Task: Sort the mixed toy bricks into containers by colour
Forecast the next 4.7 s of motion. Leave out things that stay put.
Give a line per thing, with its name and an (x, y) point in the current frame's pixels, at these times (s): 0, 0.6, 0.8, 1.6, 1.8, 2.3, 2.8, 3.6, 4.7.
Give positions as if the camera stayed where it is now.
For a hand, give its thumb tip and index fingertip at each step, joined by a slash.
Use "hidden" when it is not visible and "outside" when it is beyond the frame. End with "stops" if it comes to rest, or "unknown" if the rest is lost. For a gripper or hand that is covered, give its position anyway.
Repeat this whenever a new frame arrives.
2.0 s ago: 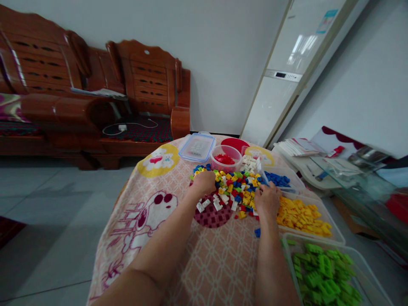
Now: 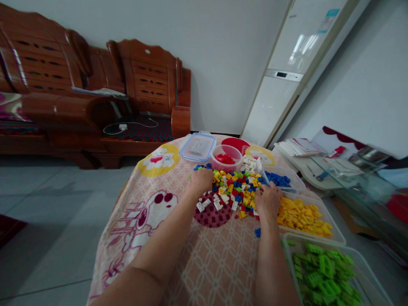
left hand: (207, 186)/(209, 182) (214, 176)/(215, 178) (220, 167)/(220, 168) (226, 196)/(228, 197) (215, 186)/(217, 189) (213, 186)/(217, 188) (218, 192)/(218, 189) (224, 162)/(221, 162) (216, 190)/(219, 190)

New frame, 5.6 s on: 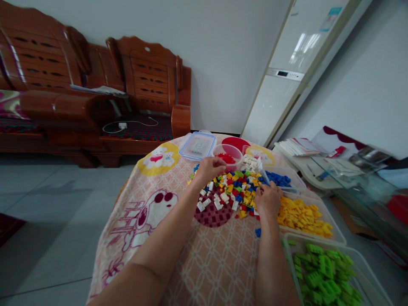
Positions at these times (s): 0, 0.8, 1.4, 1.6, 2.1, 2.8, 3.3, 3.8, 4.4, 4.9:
small red toy brick: hidden hidden hidden (225, 183) (220, 163) hidden hidden hidden hidden hidden
left hand: (226, 169)/(226, 166) (219, 193)/(219, 185) (219, 192)/(221, 188) (218, 187)/(221, 187) (219, 163)/(217, 165) (221, 190)/(223, 190) (222, 202)/(225, 194) (224, 166)/(223, 167) (226, 163)/(225, 157) (232, 191)/(238, 191)

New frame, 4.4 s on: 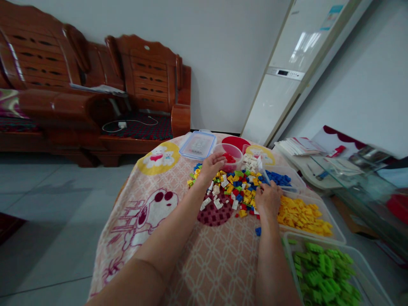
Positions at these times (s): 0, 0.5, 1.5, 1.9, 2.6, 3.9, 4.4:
small red toy brick: hidden (237, 187) (235, 174) (221, 157) hidden hidden hidden
left hand: (227, 162)/(225, 156) (232, 190)/(238, 190) (234, 177)/(234, 174) (222, 160)/(219, 157) (223, 193)/(227, 196) (221, 200)/(224, 198) (218, 188)/(222, 188)

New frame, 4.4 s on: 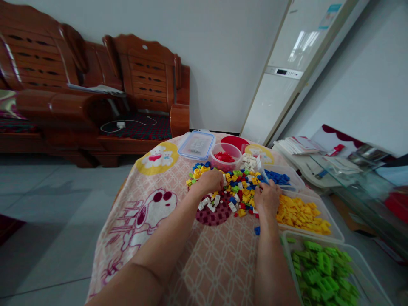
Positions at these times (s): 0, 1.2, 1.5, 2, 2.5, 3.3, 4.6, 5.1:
left hand: (217, 187)/(221, 187) (221, 184)/(221, 180) (220, 183)/(222, 181) (222, 165)/(221, 166) (227, 169)/(227, 168) (225, 186)/(227, 186) (224, 166)/(221, 164) (221, 163)/(221, 156)

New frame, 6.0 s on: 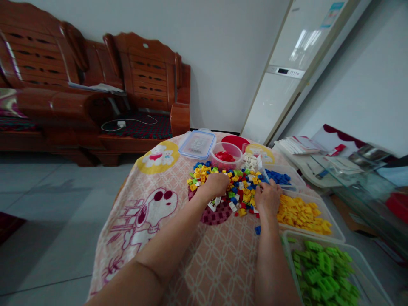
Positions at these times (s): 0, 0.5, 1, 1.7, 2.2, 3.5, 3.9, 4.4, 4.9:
small red toy brick: (229, 185) (228, 175) (223, 158) hidden hidden hidden hidden hidden hidden
left hand: (221, 190)/(225, 190) (227, 179)/(228, 180) (224, 159)/(222, 158) (226, 192)/(227, 191) (225, 197)/(227, 189) (237, 189)/(238, 187) (236, 200)/(237, 193) (227, 195)/(229, 195) (231, 202)/(233, 192)

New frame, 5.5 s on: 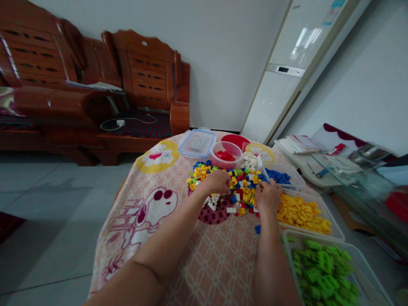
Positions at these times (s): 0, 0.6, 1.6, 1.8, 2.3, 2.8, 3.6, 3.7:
left hand: (227, 193)/(227, 190) (230, 178)/(228, 176) (241, 216)/(237, 217) (230, 206)/(229, 207) (231, 208)/(234, 205) (234, 170)/(231, 173) (237, 178)/(237, 179) (239, 187)/(241, 187)

